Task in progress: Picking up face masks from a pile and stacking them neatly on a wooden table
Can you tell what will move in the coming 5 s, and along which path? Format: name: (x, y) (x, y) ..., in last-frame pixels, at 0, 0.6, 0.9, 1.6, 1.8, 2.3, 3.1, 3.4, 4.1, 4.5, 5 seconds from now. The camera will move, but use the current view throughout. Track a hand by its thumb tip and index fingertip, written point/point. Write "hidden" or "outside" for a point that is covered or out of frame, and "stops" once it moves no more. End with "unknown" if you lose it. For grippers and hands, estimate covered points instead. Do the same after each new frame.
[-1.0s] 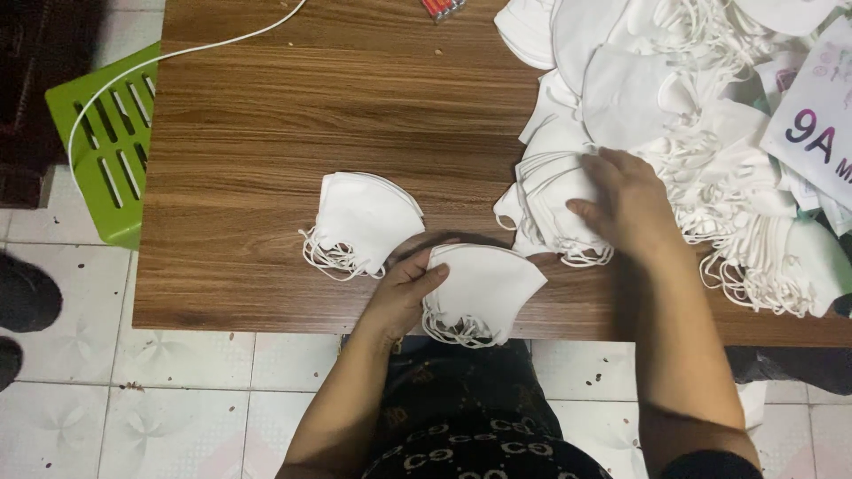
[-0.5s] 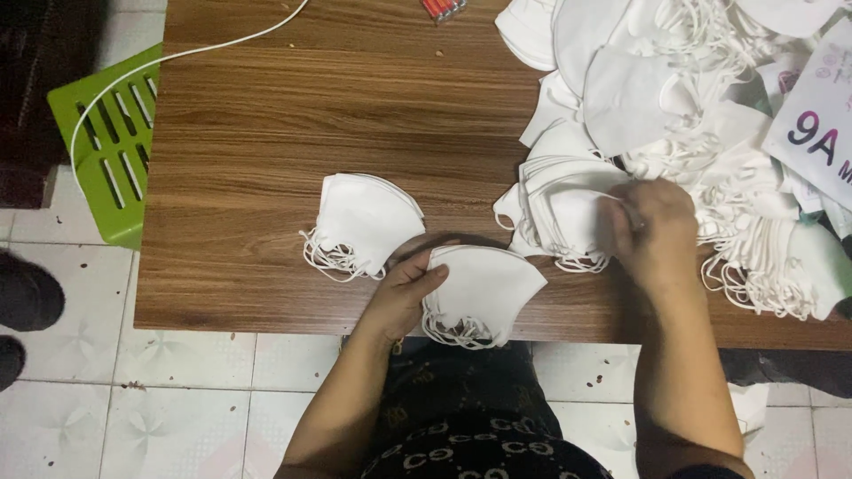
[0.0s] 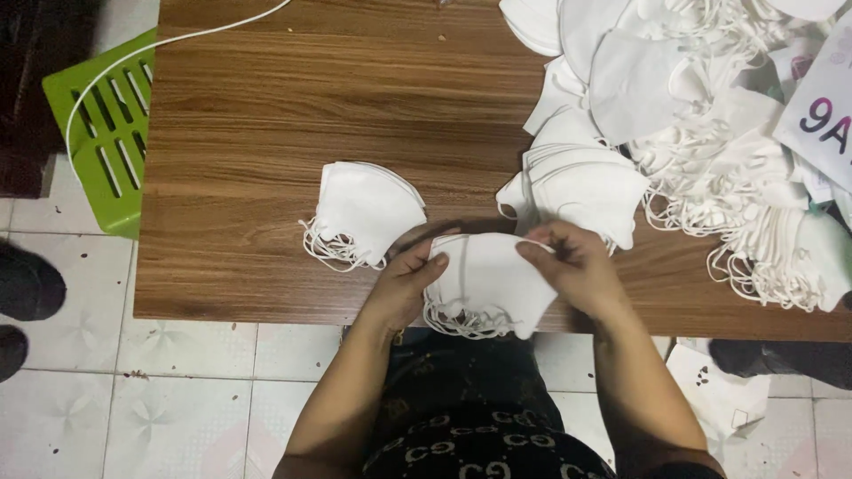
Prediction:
white folded face mask: (591, 200) (591, 200) (591, 200) (594, 207) (604, 199) (489, 277) (486, 282) (486, 282) (486, 282) (486, 282) hidden
white folded face mask: hidden hidden hidden hidden hidden (583, 207) (583, 207) (579, 210) (586, 208) (585, 212) (489, 279)
left hand: (446, 255)/(455, 233) (450, 262)/(457, 237) (451, 263)/(456, 235) (449, 262)/(456, 235) (449, 264)/(458, 236) (445, 254)/(456, 234) (450, 267)/(447, 230) (455, 270)/(467, 258) stops
right hand: (522, 250)/(524, 240) (537, 226)/(544, 216) (585, 196)/(599, 156) (620, 190)/(630, 181) (641, 199)/(649, 206) (525, 261)/(523, 258) (568, 200)/(601, 157) (597, 190)/(609, 176) (594, 196)/(603, 189) (588, 210)/(604, 202) (493, 275)/(506, 242)

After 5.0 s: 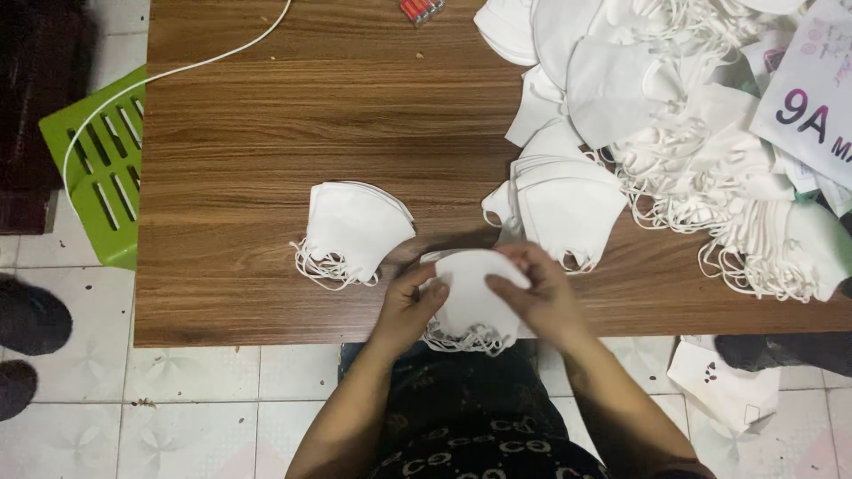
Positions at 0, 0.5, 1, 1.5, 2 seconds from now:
white folded face mask: (571, 216) (571, 216) (560, 215) (501, 291) (473, 300)
left hand: (448, 285)/(452, 266) (447, 275)/(457, 266) (444, 271)/(454, 259) (441, 268)/(454, 257) (446, 277)/(460, 262)
right hand: (481, 286)/(492, 252) (556, 209)/(580, 174) (562, 201)/(579, 187) (527, 264)/(535, 245) (479, 269)/(481, 257)

